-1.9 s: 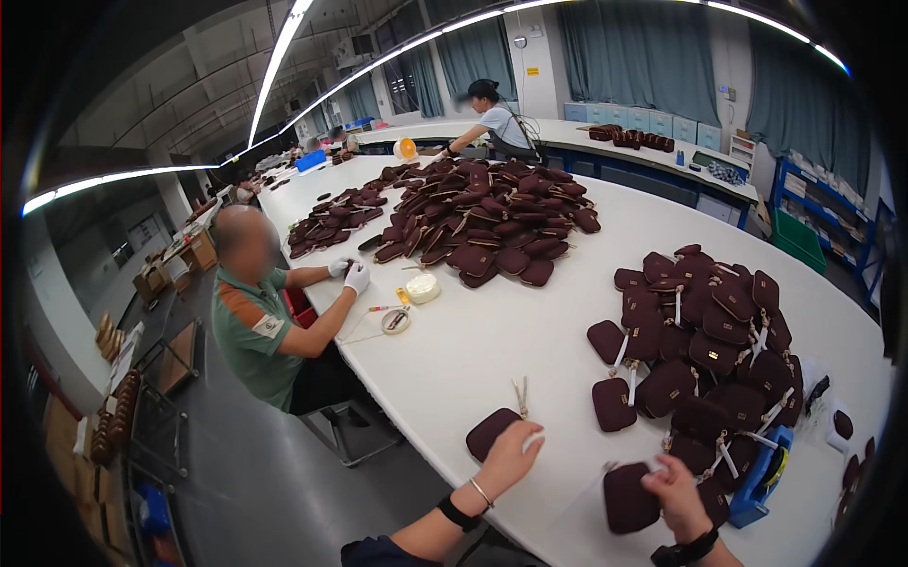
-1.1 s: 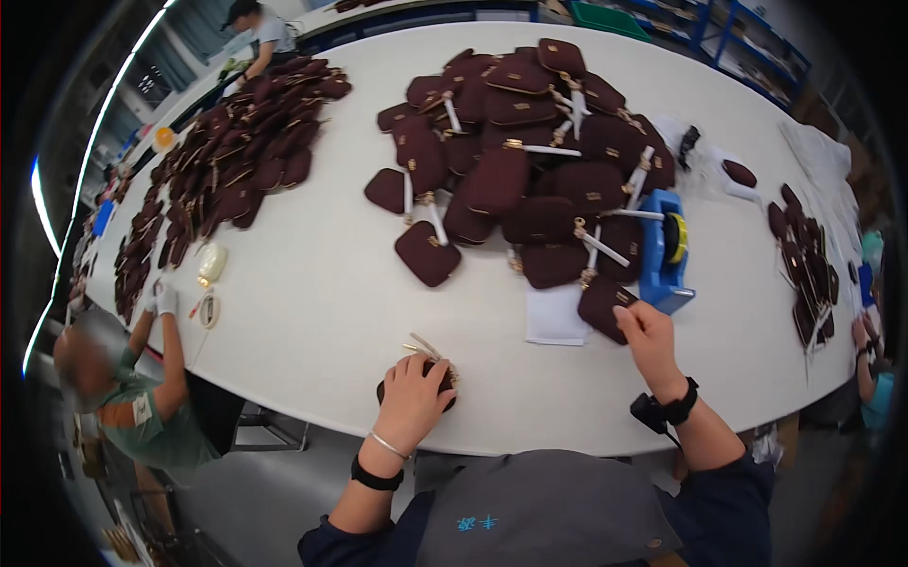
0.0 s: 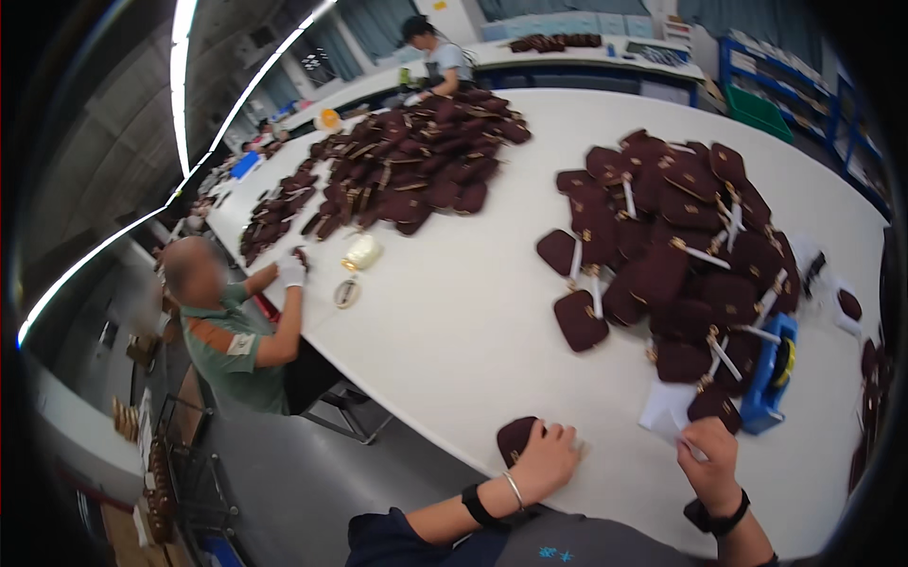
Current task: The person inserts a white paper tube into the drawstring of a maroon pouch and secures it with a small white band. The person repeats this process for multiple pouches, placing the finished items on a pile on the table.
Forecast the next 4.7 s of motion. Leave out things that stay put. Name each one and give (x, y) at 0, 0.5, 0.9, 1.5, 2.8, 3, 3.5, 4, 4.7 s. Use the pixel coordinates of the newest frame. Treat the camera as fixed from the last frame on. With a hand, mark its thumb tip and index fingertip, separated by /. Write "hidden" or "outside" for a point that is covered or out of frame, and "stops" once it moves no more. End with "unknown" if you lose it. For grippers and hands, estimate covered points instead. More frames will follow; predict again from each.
maroon pouch: (524, 442) (529, 437) (521, 443) (529, 439) (564, 475) (568, 479) (569, 486) (570, 485) (588, 470)
white tissue paper wrap: (692, 448) (667, 462) (670, 459) (670, 467) (661, 428) (666, 431) (643, 446) (643, 449) (639, 479)
left hand: (571, 470)/(566, 453) (567, 478)/(570, 469) (573, 459)/(577, 451) (595, 447)/(595, 434) (595, 450)/(602, 440) (599, 457)/(606, 446) (611, 463)/(612, 458) (610, 459)/(608, 458) (609, 467)/(617, 459)
right hand: (682, 445)/(685, 440) (685, 451)/(683, 447) (684, 450)/(681, 440) (683, 454)/(679, 445) (673, 426)/(666, 421) (670, 424)/(662, 417) (666, 430)/(650, 428) (650, 458)/(646, 452) (644, 465)/(639, 462)

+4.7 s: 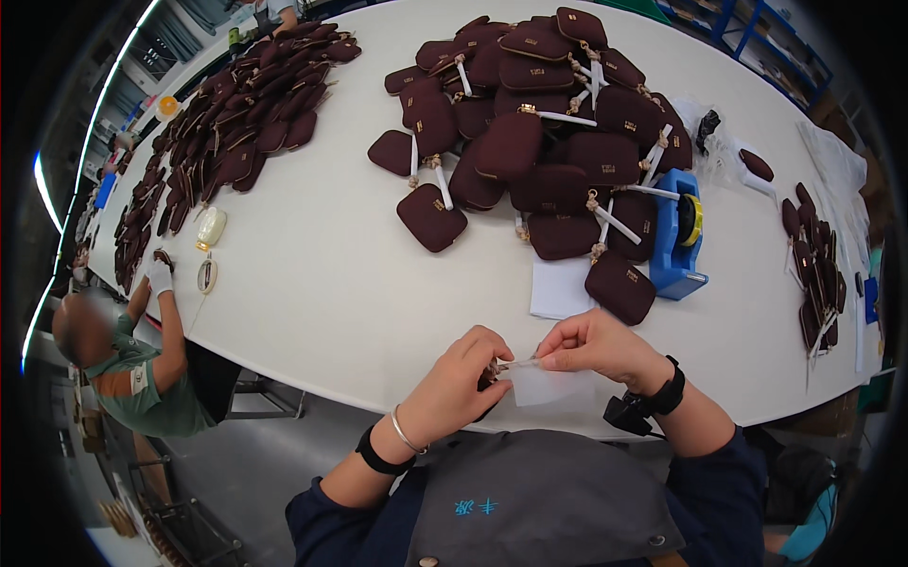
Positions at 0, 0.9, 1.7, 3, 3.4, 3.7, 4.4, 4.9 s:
maroon pouch: (484, 386) (480, 398) (489, 395) (504, 390) (505, 390) (507, 392) (505, 387) (497, 382)
white tissue paper wrap: (546, 381) (539, 365) (543, 357) (551, 362) (554, 362) (554, 363) (558, 360) (556, 371)
left hand: (505, 377)/(511, 365) (491, 368)/(497, 364) (499, 363)/(496, 356) (515, 366)/(513, 338) (522, 372)/(518, 338) (524, 378)/(522, 340) (532, 360)/(533, 348) (524, 361)/(524, 357)
right hand: (546, 364)/(540, 360) (567, 355)/(558, 337) (546, 364)/(546, 345) (552, 356)/(542, 348) (554, 352)/(544, 347) (551, 356)/(545, 351) (558, 351)/(552, 355) (593, 335)/(581, 326)

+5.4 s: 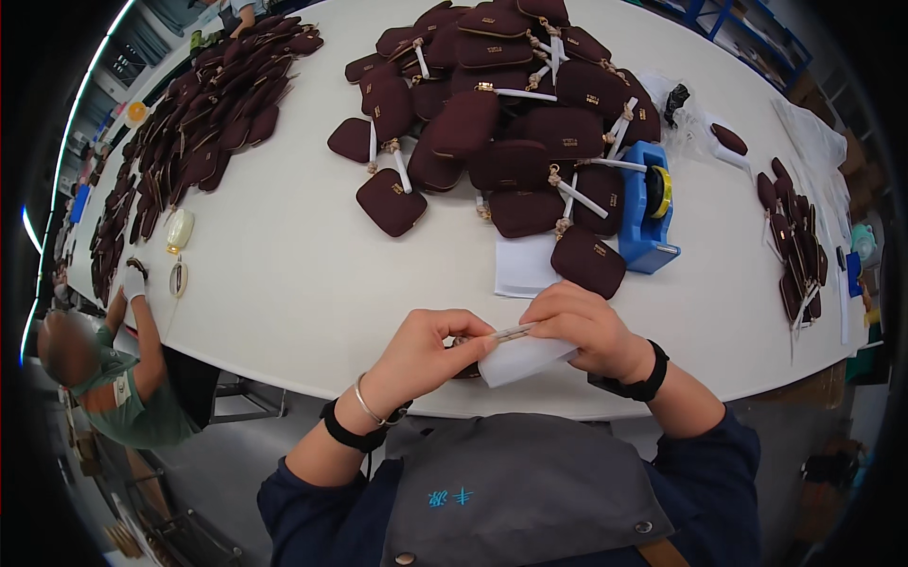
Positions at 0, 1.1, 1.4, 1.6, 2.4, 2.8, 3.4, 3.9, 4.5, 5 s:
maroon pouch: (464, 363) (480, 345) (485, 341) (485, 332) (476, 343) (471, 349) (450, 346) (433, 343) (450, 367) (442, 361)
white tissue paper wrap: (521, 354) (531, 305) (524, 315) (526, 297) (533, 318) (518, 305) (510, 318) (495, 323) (510, 331) (503, 328)
left hand: (492, 343)/(492, 341) (491, 321)/(486, 319) (487, 322)/(485, 322) (492, 324)/(486, 324) (490, 333)/(493, 327) (477, 334)/(478, 333) (473, 336)/(470, 339) (468, 332)/(465, 332) (475, 346)/(477, 347) (471, 342)/(472, 344)
right hand: (544, 343)/(535, 333) (535, 307)/(547, 310) (535, 304)/(529, 304) (535, 310)/(532, 310) (541, 319)/(542, 321) (528, 313)/(536, 316) (520, 322)/(519, 316) (516, 319)/(521, 323) (549, 313)/(536, 311) (670, 247)/(665, 250)

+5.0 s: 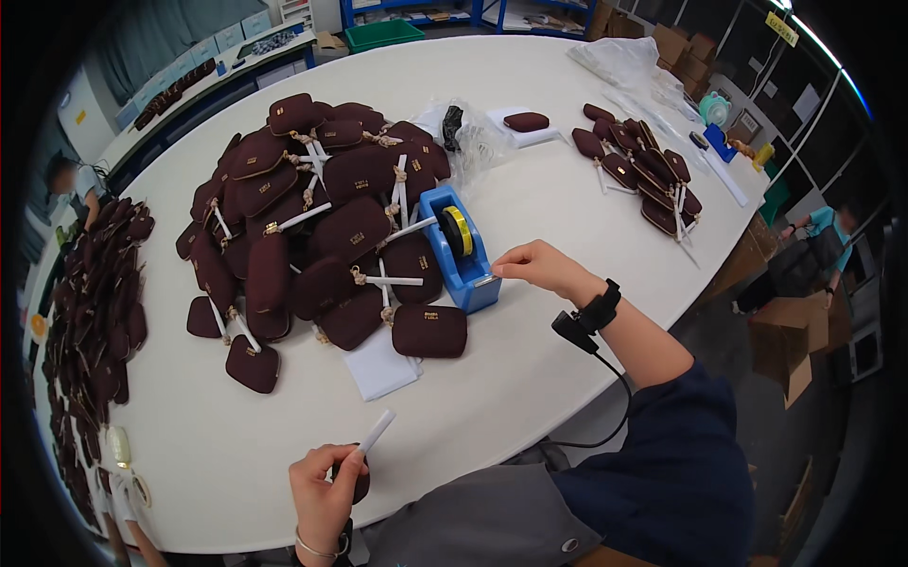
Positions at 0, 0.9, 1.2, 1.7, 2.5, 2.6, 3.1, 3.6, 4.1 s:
maroon pouch: (355, 476) (355, 457) (385, 448) (395, 444) (397, 455) (397, 457) (399, 464) (339, 262) (339, 262)
white tissue paper wrap: (376, 432) (393, 418) (408, 421) (420, 411) (419, 426) (419, 426) (421, 404) hidden hidden
small piece of clear tape: (485, 278) (479, 335) (412, 414) hidden hidden hidden hidden hidden hidden
left hand: (357, 457)/(360, 458) (370, 444)/(373, 446) (397, 434)/(397, 435) (402, 434)/(402, 435) (404, 439)/(402, 441) (404, 438)/(402, 440) (398, 428)/(406, 427) (255, 252)/(245, 230) (363, 416)/(357, 395)
right hand: (497, 270)/(497, 273) (481, 323)/(482, 330) (420, 407)/(412, 409) (421, 413)/(417, 398) (428, 430)/(418, 412) (428, 435)/(417, 418) (426, 446)/(393, 408) (418, 328)/(402, 291) (605, 380)/(596, 383)

